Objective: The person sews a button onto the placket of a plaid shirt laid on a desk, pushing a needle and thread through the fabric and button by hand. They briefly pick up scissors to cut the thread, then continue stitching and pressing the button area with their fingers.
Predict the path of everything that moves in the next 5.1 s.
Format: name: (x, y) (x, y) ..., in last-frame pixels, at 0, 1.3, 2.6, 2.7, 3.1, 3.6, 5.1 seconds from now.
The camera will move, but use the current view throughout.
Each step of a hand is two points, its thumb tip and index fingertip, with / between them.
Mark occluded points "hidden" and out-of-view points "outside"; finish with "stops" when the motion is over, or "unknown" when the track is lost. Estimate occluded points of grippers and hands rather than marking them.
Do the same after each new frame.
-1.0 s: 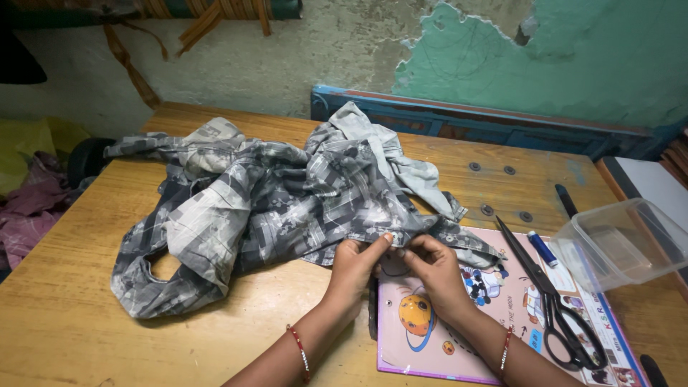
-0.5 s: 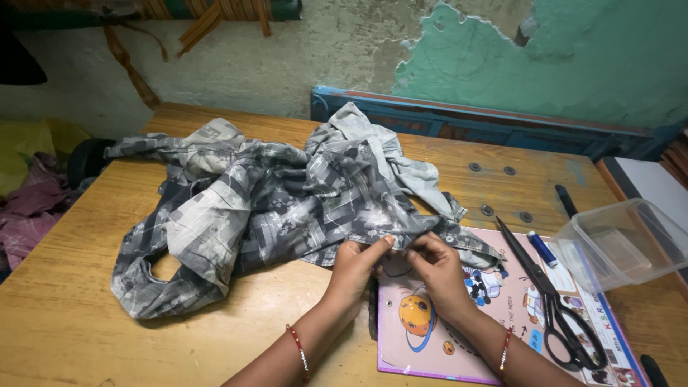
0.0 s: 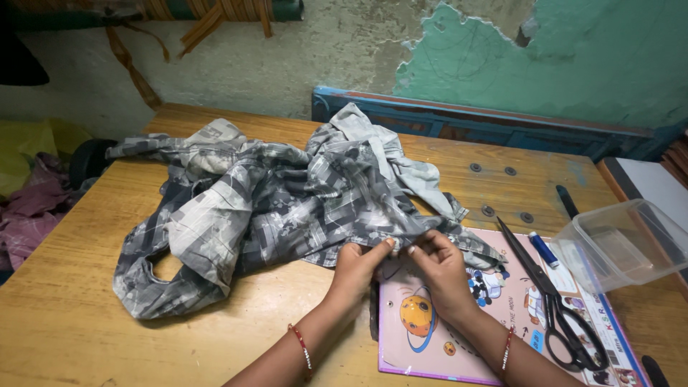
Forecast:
sewing needle with dark thread: (406, 248) hidden (385, 230) (394, 228) (431, 221) (435, 248) (399, 230)
left hand: (391, 242)/(393, 257) (369, 230)/(372, 241) (375, 242)/(378, 245) (376, 240)/(380, 244) (374, 236)/(377, 239) (377, 240)/(380, 250) (379, 238)/(388, 255)
right hand: (412, 249)/(414, 244) (500, 193)/(517, 169) (408, 233)/(407, 228) (425, 217)/(424, 214) (440, 225)/(434, 222) (444, 257)/(438, 248) (413, 246)/(408, 232)

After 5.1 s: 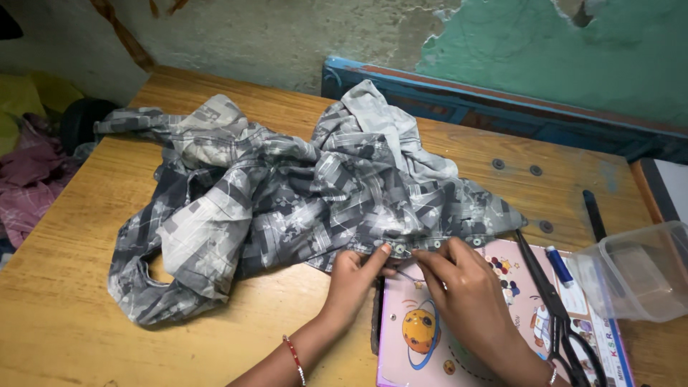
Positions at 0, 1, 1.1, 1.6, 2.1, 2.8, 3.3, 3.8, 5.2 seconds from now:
sewing needle with dark thread: (410, 252) (408, 253) hidden hidden hidden hidden (395, 259) (428, 260) hidden
left hand: (387, 249)/(394, 265) (402, 267)/(406, 271) (402, 267)/(407, 273) (396, 258)/(402, 277) (374, 240)/(385, 247) (379, 247)/(387, 256) (373, 238)/(380, 250) (365, 232)/(367, 248) (369, 232)/(375, 246)
right hand: (423, 271)/(419, 255) (409, 273)/(410, 240) (406, 278)/(407, 232) (419, 267)/(424, 227) (414, 262)/(417, 248) (407, 258)/(403, 248) (404, 261)/(398, 254) (426, 259)/(432, 262) (388, 348)/(379, 339)

